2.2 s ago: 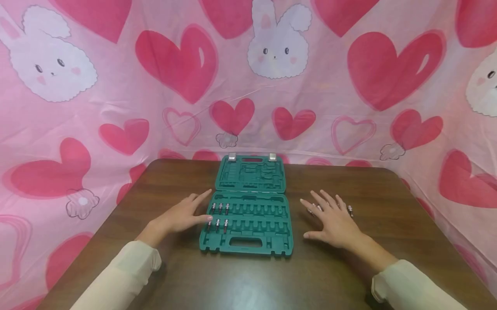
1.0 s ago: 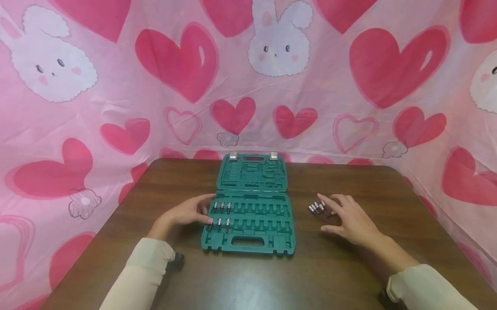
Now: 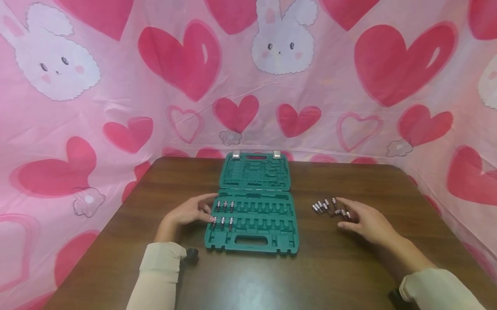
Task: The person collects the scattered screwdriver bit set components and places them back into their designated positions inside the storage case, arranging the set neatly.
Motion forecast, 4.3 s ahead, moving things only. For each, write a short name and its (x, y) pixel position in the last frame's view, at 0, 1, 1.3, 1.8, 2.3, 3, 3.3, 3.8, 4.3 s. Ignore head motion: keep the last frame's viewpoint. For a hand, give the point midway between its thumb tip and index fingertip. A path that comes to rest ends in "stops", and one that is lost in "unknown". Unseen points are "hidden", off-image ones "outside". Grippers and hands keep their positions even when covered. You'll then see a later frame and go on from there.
silver and black screwdriver bit socket: hidden (354, 218) (354, 218) (354, 217) (358, 218) (355, 213) (348, 212) (335, 208) (322, 207)
right hand: (338, 214) (352, 221) (352, 221) (354, 220) (359, 222) (357, 214) (348, 214) (335, 210) (321, 210)

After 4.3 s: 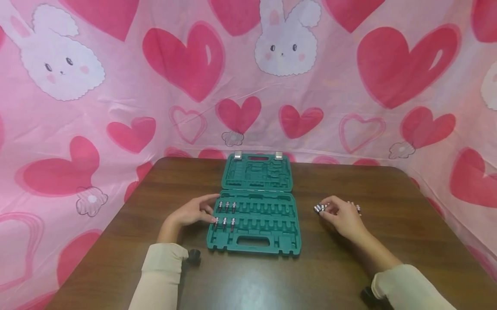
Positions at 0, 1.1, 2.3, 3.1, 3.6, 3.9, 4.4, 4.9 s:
silver and black screwdriver bit socket: (324, 208) (298, 208) (273, 200) (258, 200) (249, 198) (244, 199) (244, 202) (241, 204)
right hand: (323, 212) (297, 211) (273, 201) (256, 201) (247, 199) (243, 201) (241, 203) (240, 204)

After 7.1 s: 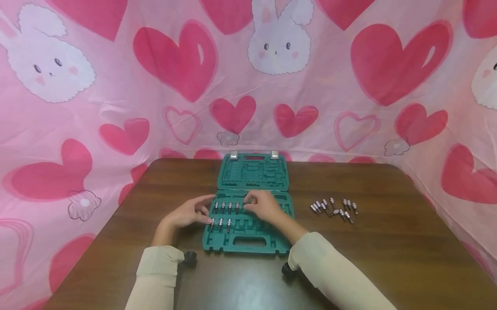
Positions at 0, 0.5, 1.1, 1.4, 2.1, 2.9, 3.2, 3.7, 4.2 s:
right hand: (243, 206) (249, 207) (266, 203) (273, 206) (289, 212) (309, 215) (315, 217) (328, 216) (338, 214)

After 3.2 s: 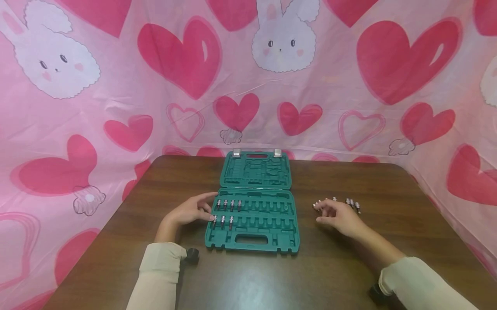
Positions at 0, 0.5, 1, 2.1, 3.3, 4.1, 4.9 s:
silver and black screwdriver bit socket: hidden hidden hidden (350, 214) (353, 214) (342, 208) (321, 204)
right hand: (317, 216) (330, 215) (341, 214) (351, 215) (355, 218) (345, 210) (323, 207)

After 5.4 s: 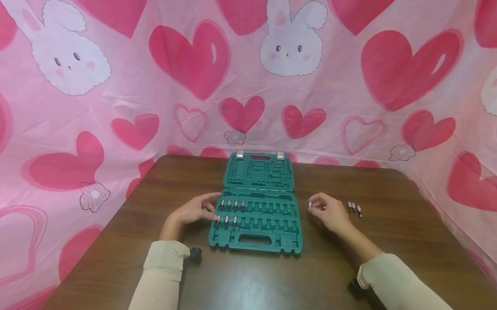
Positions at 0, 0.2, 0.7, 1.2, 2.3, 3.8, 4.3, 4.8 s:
silver and black screwdriver bit socket: (311, 205) (305, 204) (294, 203) (284, 206) (271, 211) (252, 214) (248, 214) (245, 215)
right hand: (311, 207) (306, 207) (294, 205) (284, 207) (270, 213) (249, 216) (246, 217) (243, 217)

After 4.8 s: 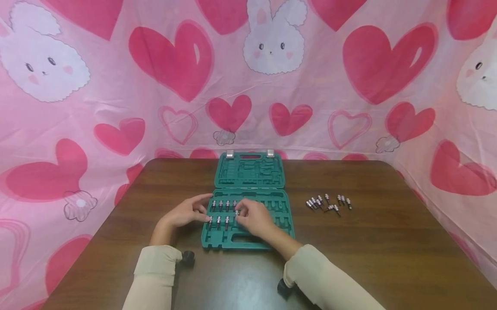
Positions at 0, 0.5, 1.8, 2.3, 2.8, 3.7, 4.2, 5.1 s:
right hand: (235, 216) (233, 219) (233, 218) (233, 218) (234, 217) (251, 212) (264, 211) (291, 206)

